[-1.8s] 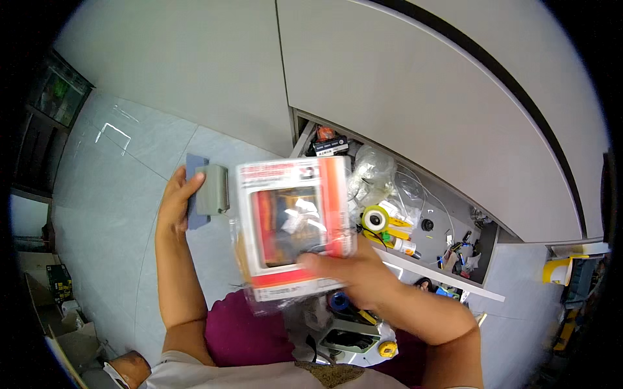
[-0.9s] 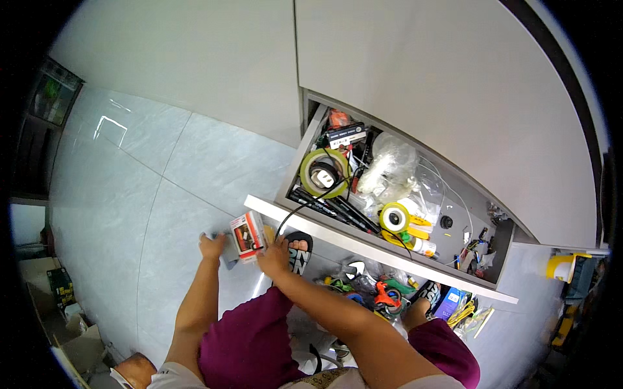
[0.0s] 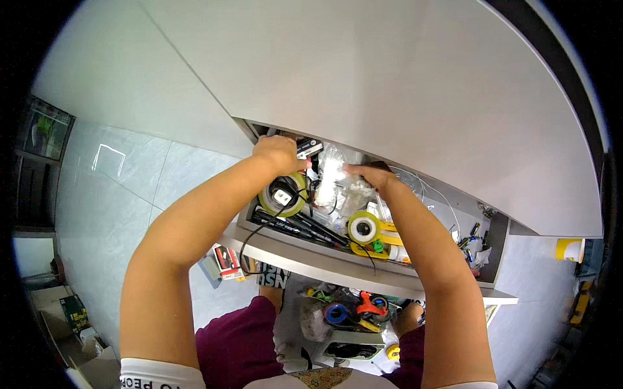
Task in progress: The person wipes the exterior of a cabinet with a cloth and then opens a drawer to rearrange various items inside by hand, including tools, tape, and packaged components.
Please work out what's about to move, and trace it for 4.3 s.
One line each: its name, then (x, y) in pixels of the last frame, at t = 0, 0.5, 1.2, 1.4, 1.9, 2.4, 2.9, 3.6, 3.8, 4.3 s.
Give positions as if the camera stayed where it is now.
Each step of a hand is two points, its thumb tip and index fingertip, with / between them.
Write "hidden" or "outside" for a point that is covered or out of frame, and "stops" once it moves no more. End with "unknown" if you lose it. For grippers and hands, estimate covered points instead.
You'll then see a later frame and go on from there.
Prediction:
small navy and white box: (309, 149) (322, 151) (197, 197) (146, 227) (172, 245) (200, 250) hidden hidden hidden hidden
white round fixture in plastic bag: (340, 177) (354, 182) (350, 218) (265, 230) (207, 270) (227, 271) stops
black cable: (273, 218) (275, 214) (237, 228) (193, 248) (184, 263) (212, 285) (207, 278) (199, 266) stops
left hand: (311, 168)/(285, 152) (304, 172)/(299, 158) (206, 228)/(213, 204) (155, 255)/(168, 236) (168, 257)/(179, 256) (208, 261)/(199, 259) (202, 217)/(196, 197) (285, 182)/(295, 168) (284, 190)/(297, 168) (284, 200)/(303, 182)
right hand: (341, 167)/(351, 170) (363, 186)/(378, 178) (367, 228)/(378, 191) (283, 258)/(300, 203) (210, 276)/(219, 255) (243, 287)/(250, 265) (301, 204)/(307, 198) (309, 226)/(325, 200) (305, 233)/(322, 196) (308, 235)/(316, 207)

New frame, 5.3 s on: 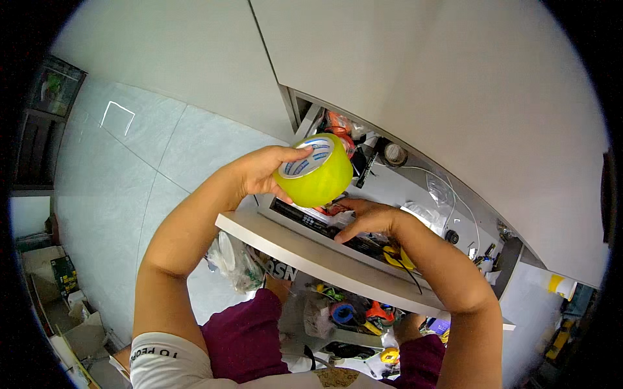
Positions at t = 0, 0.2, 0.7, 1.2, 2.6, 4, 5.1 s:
large yellow-green tape roll: (313, 170) (311, 165) (259, 153) (194, 214) (194, 221) stops
clear bag of red and white parts: (336, 210) (334, 211) (366, 213) (230, 268) (246, 197) stops
red tape roll: (346, 145) (346, 145) (346, 145) (346, 145) (339, 149) (365, 194) (238, 226)
black sunglasses: hidden hidden (359, 165) (359, 165) (359, 165) (391, 201) (202, 169)
left hand: (311, 147)/(316, 167) (306, 148)/(317, 167) (251, 140)/(256, 146) (189, 211)/(195, 212) (332, 152)/(329, 131) (337, 157)/(346, 148) (220, 206)/(221, 200)
right hand: (337, 241)/(330, 213) (334, 245)/(330, 213) (363, 240)/(356, 194) (217, 300)/(226, 242) (350, 126)/(362, 118) (351, 176)/(353, 159) (222, 133)/(237, 132)

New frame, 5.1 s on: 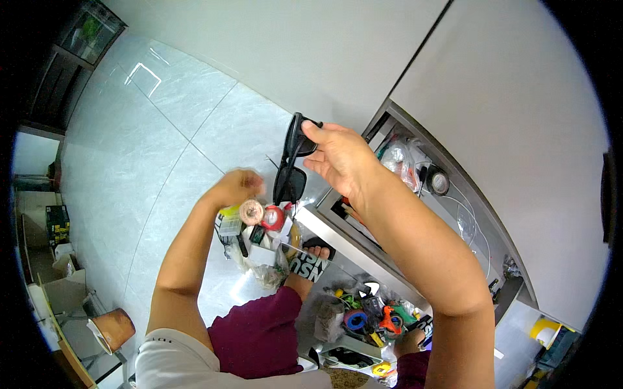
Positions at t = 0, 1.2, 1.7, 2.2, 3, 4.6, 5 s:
red tape roll: (273, 218) hidden (274, 188) stops
cream tape roll: (251, 212) (283, 155) stops
black sunglasses: (295, 159) (314, 144) (323, 148) stops
clear bag with orange and white parts: (400, 160) (400, 160) (400, 160) (401, 165) (368, 199) (342, 309) (331, 307)
black tape roll: (438, 182) (438, 182) (434, 180) (412, 184) (388, 193) (357, 312) hidden
peach tape roll: (398, 197) (398, 197) (398, 197) (398, 197) hidden (341, 303) (342, 305)
left hand: (262, 195)/(261, 188) (312, 157)/(310, 152) (316, 136)/(315, 136) (394, 173)/(386, 143) (350, 211)/(383, 182) (333, 319)/(357, 299) (320, 335)/(338, 322)
right hand: (304, 124)/(311, 126) (423, 202)/(419, 192) (437, 182)/(447, 172) (409, 172)/(404, 173) (372, 212)/(392, 192) (343, 322)/(352, 309) (333, 360)/(328, 341)

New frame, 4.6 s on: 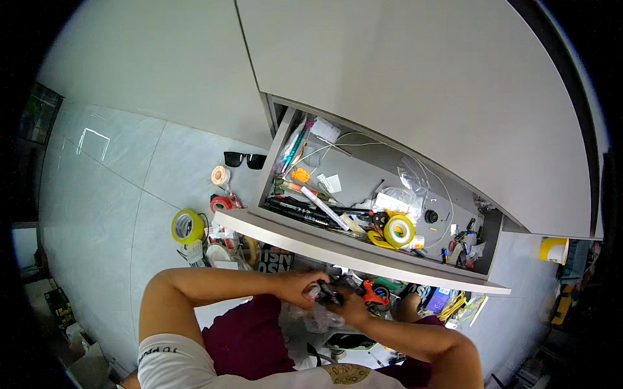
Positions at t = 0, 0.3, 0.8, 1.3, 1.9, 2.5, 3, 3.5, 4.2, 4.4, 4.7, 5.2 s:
clear bag with orange and white parts: (316, 297) (307, 298) (294, 299) (294, 299) (294, 299) (294, 299) (294, 299) (294, 299) (294, 299) hidden hidden hidden
bunch of pens, markers and packets: (310, 209) (310, 209) (310, 209) (310, 209) (310, 209) (306, 203) (316, 195) (319, 192) (381, 238) (358, 328) (315, 309) (331, 306)
thin white cable: (423, 165) (423, 165) (423, 165) (423, 165) (423, 165) (423, 165) (423, 165) (423, 165) (455, 247) (462, 272) (440, 269) (447, 272)
left hand: (310, 308)/(327, 283) (299, 326)/(314, 309) (286, 150)/(293, 143) (285, 144)/(283, 143) (279, 155)/(289, 130) (286, 198)/(302, 176) (285, 202)/(304, 176) (289, 188)/(311, 169) (319, 237)/(355, 201) (304, 331)/(335, 301) (291, 303)/(311, 290) (297, 321)/(308, 307)
right hand: (323, 309)/(329, 294) (312, 344)/(302, 328) (320, 174)/(303, 144) (314, 160)/(299, 137) (303, 153)/(298, 134) (329, 231)/(324, 197) (331, 219)/(332, 173) (338, 214)/(339, 185) (426, 269)/(417, 233) (394, 351)/(388, 320) (332, 325)/(334, 304) (344, 351)/(338, 337)

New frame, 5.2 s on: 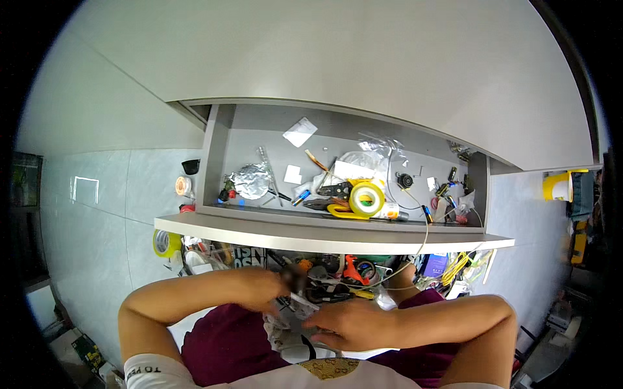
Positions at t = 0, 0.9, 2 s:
small yellow tape roll with white core: (366, 198) (358, 209) (365, 206)
left hand: (273, 313)/(284, 297) (346, 202)/(327, 175) (331, 223)/(343, 208)
right hand: (316, 340)/(307, 326) (369, 204)/(372, 177) (377, 202)/(362, 202)

